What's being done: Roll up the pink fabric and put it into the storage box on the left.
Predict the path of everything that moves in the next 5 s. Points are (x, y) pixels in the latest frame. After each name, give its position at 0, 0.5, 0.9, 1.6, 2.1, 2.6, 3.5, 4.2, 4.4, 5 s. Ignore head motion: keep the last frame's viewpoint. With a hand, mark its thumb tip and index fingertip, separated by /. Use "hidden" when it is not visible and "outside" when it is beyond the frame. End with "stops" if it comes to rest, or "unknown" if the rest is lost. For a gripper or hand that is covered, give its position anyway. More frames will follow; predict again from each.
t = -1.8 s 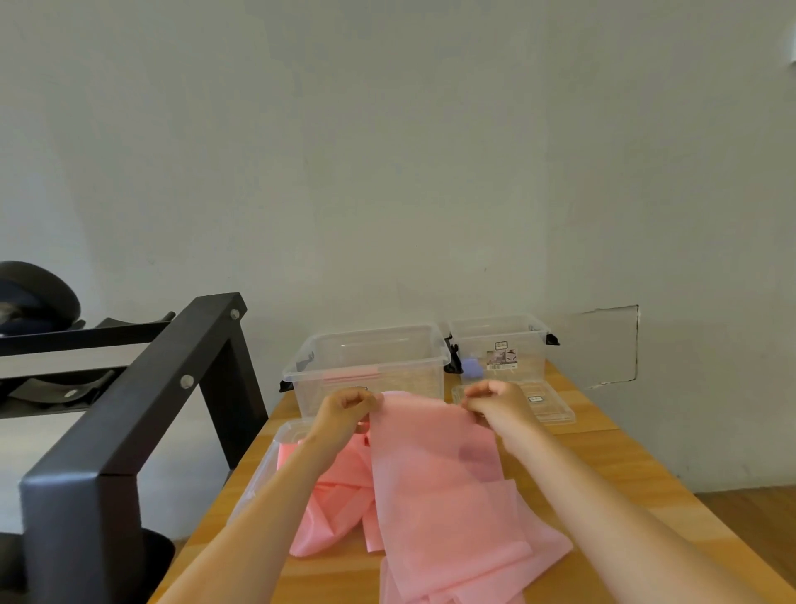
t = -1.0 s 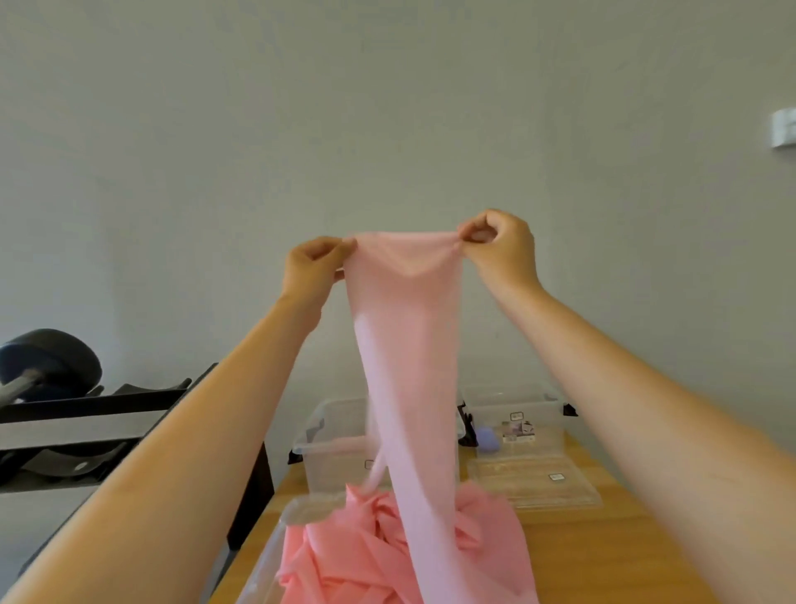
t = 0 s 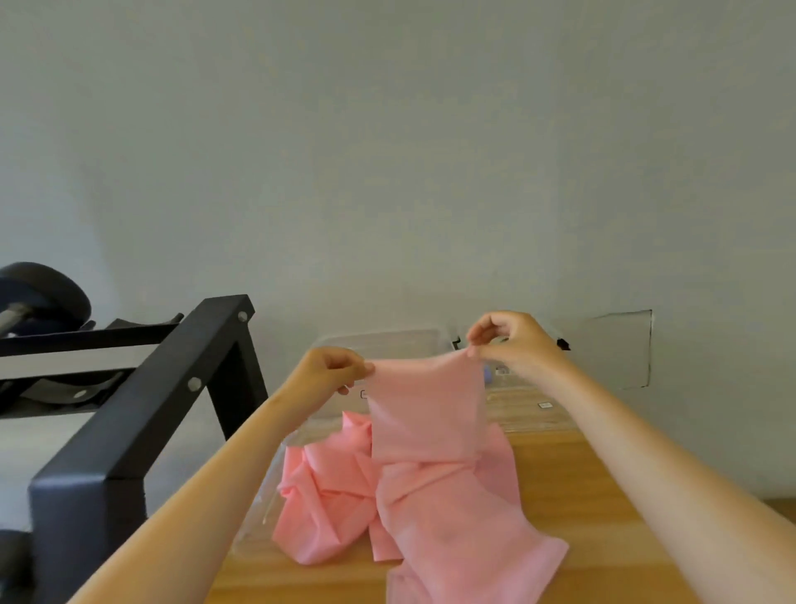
long pink fabric strip: (438, 471) (464, 541) (466, 548) (460, 547) (457, 566) (467, 556) (451, 548) stops
left hand: (372, 369)/(371, 379) (400, 464)/(398, 471) (421, 466)/(422, 467) (402, 493)/(405, 485) (428, 511)/(421, 491) (423, 472)/(419, 476) (397, 470)/(407, 465) (389, 465)/(406, 480) (403, 482)/(406, 472) (399, 478)/(401, 478)
right hand: (469, 354)/(469, 344) (488, 469)/(480, 455) (486, 474)/(485, 478) (496, 509)/(497, 500) (456, 518)/(453, 495) (453, 498)/(453, 478) (482, 473)/(488, 467) (477, 482)/(491, 482) (482, 484)/(484, 468) (483, 479)/(488, 476)

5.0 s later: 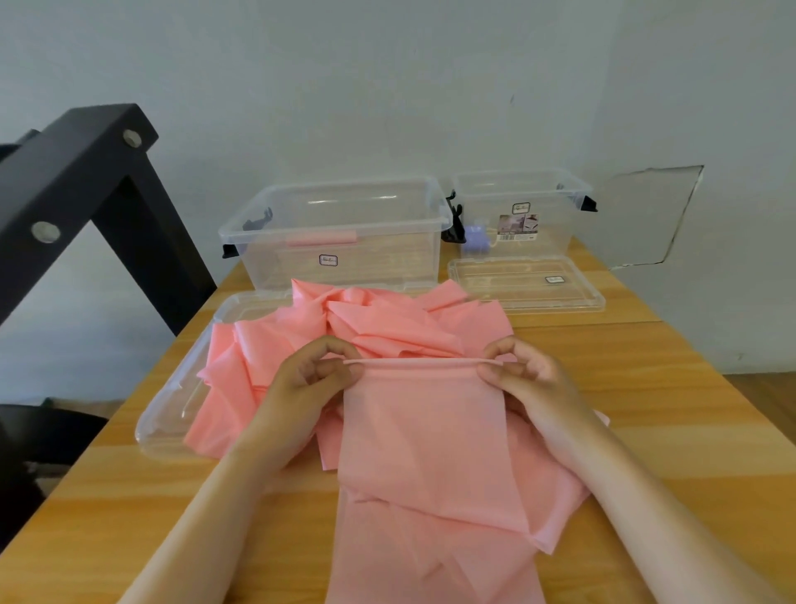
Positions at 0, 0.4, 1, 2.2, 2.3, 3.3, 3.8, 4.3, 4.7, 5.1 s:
right hand: (474, 370)/(483, 367) (485, 364)/(486, 371) (478, 368)/(484, 366) (477, 377)/(477, 359) (478, 376)/(475, 360) (481, 361)/(475, 367) (480, 369)/(479, 365) (486, 364)/(482, 359) (484, 366)/(485, 351) (486, 358)/(478, 362)

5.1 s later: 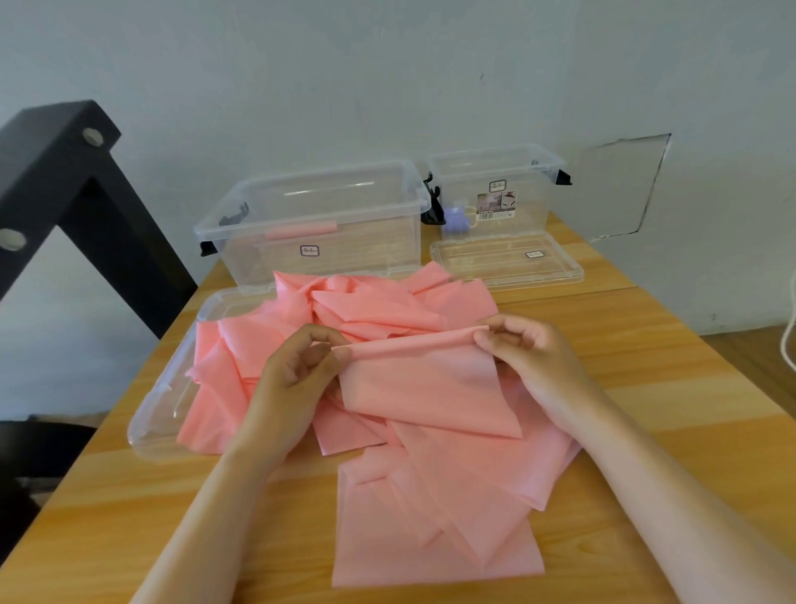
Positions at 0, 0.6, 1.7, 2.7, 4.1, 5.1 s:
left hand: (345, 351)/(348, 353) (356, 360)/(354, 351) (352, 365)/(355, 340) (356, 358)/(363, 351) (346, 343)/(355, 344) (352, 361)/(365, 351)
right hand: (472, 333)/(464, 337) (469, 341)/(469, 332) (466, 353)/(461, 338) (467, 344)/(461, 339) (466, 341)/(455, 335) (466, 349)/(465, 344)

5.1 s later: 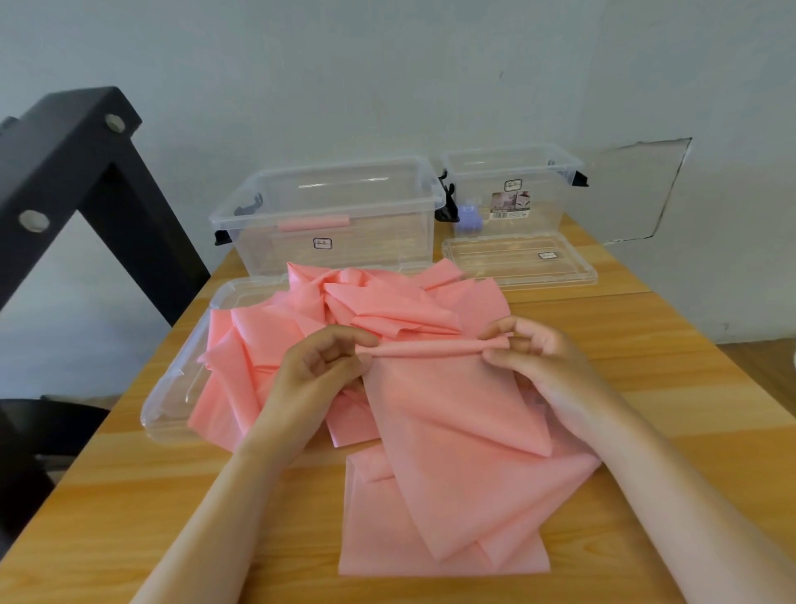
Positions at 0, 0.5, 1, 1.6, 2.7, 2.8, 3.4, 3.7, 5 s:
long pink fabric strip: (448, 426) (449, 424) (448, 421) (452, 422) (456, 423) (456, 421) (447, 409) (452, 412) (452, 421)
left hand: (364, 353)/(378, 344) (370, 353)/(375, 346) (369, 355)/(380, 345) (369, 357)/(372, 351) (375, 356)/(381, 346) (376, 358)/(380, 345) (342, 333)/(343, 309) (355, 344)/(372, 326) (375, 357)/(376, 345)
right hand: (478, 347)/(477, 341) (480, 341)/(475, 338) (485, 334)/(480, 328) (490, 327)/(482, 325) (483, 345)/(486, 333) (483, 344)/(486, 330) (480, 333)/(485, 322) (483, 332)/(488, 325) (476, 344)/(478, 328)

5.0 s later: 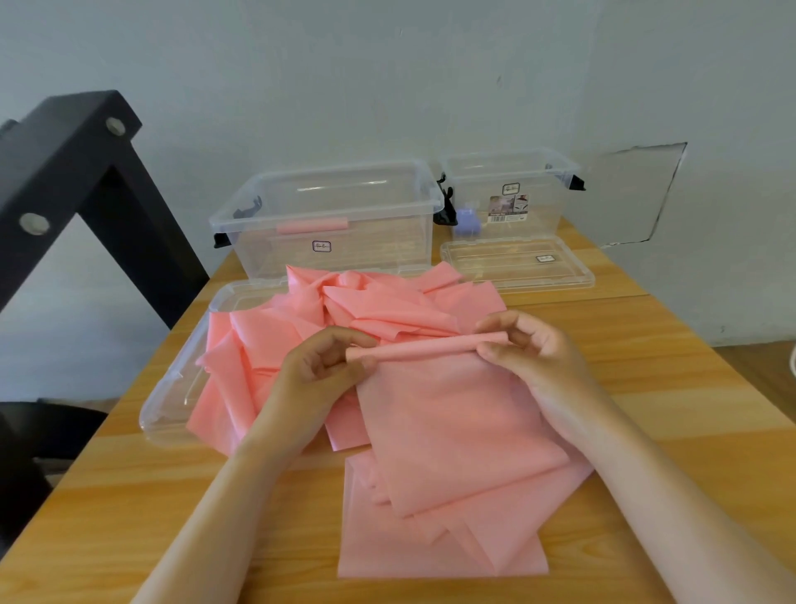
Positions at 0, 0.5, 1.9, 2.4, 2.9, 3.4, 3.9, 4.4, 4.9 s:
long pink fabric strip: (450, 423) (452, 424) (454, 419) (453, 418) (451, 415) (441, 389) (448, 70) outside (412, 337)
left hand: (374, 359)/(375, 347) (374, 363)/(382, 340) (373, 357)/(379, 353) (375, 359)/(382, 344) (368, 357)/(367, 330) (355, 294)/(362, 288) outside unknown
right hand: (475, 346)/(477, 331) (476, 353)/(479, 336) (474, 354)/(480, 334) (475, 351)/(486, 334) (470, 356)/(477, 338) (477, 295)/(482, 281) outside unknown

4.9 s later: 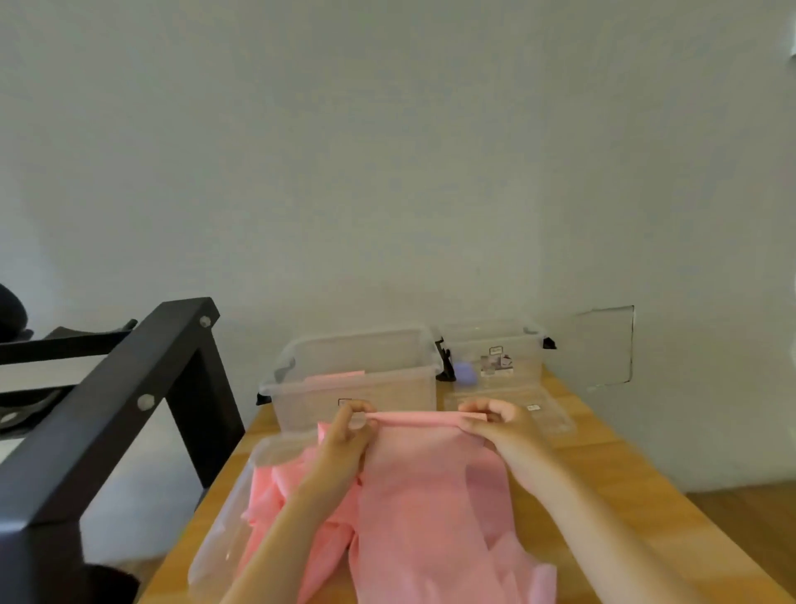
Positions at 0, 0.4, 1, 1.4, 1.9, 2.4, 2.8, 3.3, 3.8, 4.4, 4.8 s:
long pink fabric strip: (423, 492) (435, 526) (441, 519) (447, 534) (449, 542) (443, 538) (445, 537) (442, 541) stops
left hand: (374, 422)/(376, 417) (388, 467)/(389, 467) (386, 461)/(390, 455) (395, 470)/(392, 464) (398, 480)/(398, 472) (398, 470)/(404, 465) (403, 472)/(402, 477) (397, 470)/(396, 475) (399, 475)/(402, 472) (400, 473)/(405, 474) (400, 475)/(399, 467)
right hand: (458, 425)/(457, 413) (467, 468)/(468, 457) (476, 452)/(480, 447) (472, 462)/(475, 454) (471, 472)/(472, 459) (464, 474)/(467, 462) (462, 475)/(461, 463) (464, 480)/(470, 466) (465, 482)/(471, 466) (466, 478)/(470, 460) (464, 482)/(465, 468)

